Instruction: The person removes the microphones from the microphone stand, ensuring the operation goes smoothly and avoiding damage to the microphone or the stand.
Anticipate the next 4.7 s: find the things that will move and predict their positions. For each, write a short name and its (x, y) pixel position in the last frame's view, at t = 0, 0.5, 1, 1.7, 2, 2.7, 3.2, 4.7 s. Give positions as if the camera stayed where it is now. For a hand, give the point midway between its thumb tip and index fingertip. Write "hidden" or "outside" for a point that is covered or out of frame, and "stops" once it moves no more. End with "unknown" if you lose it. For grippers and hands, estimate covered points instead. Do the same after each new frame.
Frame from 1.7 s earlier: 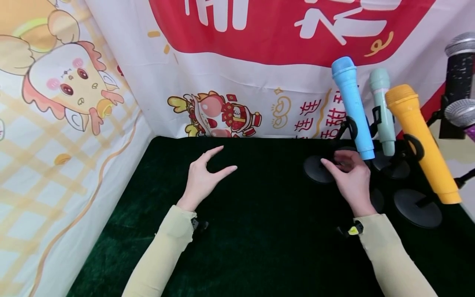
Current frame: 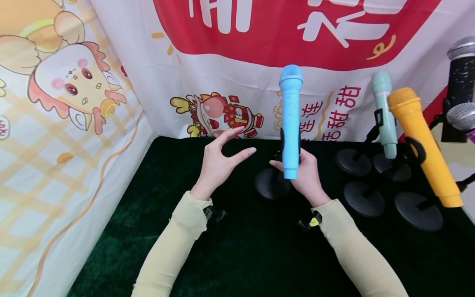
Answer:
light blue microphone: (291, 120) (279, 122) (277, 121) (276, 121) (276, 122) (276, 120) (276, 116) (276, 111)
left hand: (244, 137) (251, 131) (259, 121) (272, 117) (272, 118) (272, 114) stops
right hand: (275, 160) (265, 155) stops

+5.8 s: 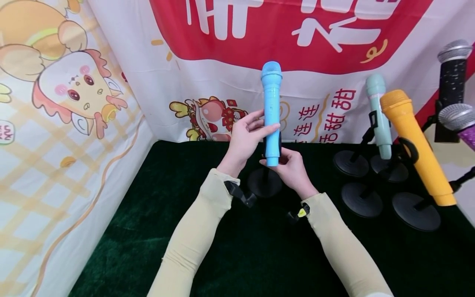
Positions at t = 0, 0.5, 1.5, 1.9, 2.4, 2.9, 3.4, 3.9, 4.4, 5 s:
light blue microphone: (272, 113) (271, 112) (270, 107) (271, 105) (270, 102) (270, 101) (271, 98) (271, 92) (271, 84) (255, 68)
left hand: (270, 117) (269, 113) (268, 107) (268, 105) (267, 102) (266, 99) (266, 96) (266, 91) (265, 84) (250, 70)

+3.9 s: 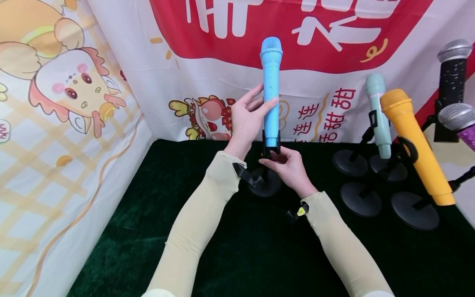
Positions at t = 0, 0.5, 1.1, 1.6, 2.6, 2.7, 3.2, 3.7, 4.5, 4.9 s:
light blue microphone: (272, 91) (271, 83) (255, 67) (249, 77) (235, 115) (234, 119) (225, 138) (215, 153) (214, 169) (220, 170)
left hand: (266, 90) (265, 83) (250, 69) (243, 78) (232, 115) (230, 120) (221, 137) (211, 150) (210, 165) (215, 166)

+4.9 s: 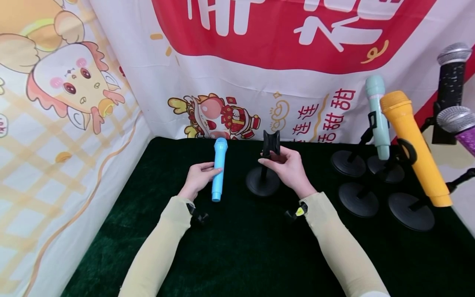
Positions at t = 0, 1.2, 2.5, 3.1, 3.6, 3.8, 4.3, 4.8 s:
left hand: (214, 165) (213, 162) (267, 139) stops

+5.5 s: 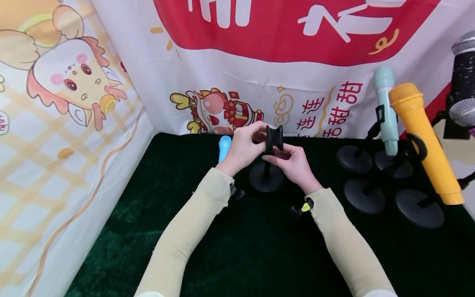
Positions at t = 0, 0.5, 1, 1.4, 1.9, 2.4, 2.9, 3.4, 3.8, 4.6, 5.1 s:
left hand: (270, 135) (271, 134) (271, 135) (270, 136) (270, 137) (269, 140) (268, 142) (268, 144) (268, 144) (268, 142) (257, 147)

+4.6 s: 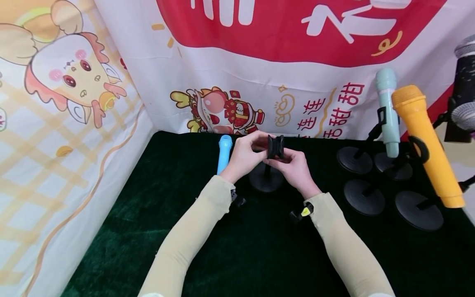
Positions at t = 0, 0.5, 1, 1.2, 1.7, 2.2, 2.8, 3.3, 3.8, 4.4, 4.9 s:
black microphone stand with round base: (269, 162) (279, 159) (295, 150) (297, 144) (298, 132) stops
left hand: (269, 143) (258, 147) (252, 157) (250, 160) (249, 165) (250, 167) stops
right hand: (263, 155) (272, 152) (288, 142) (291, 137) (292, 124) (294, 124) (313, 136) (327, 148) (348, 162) (381, 180) (388, 175)

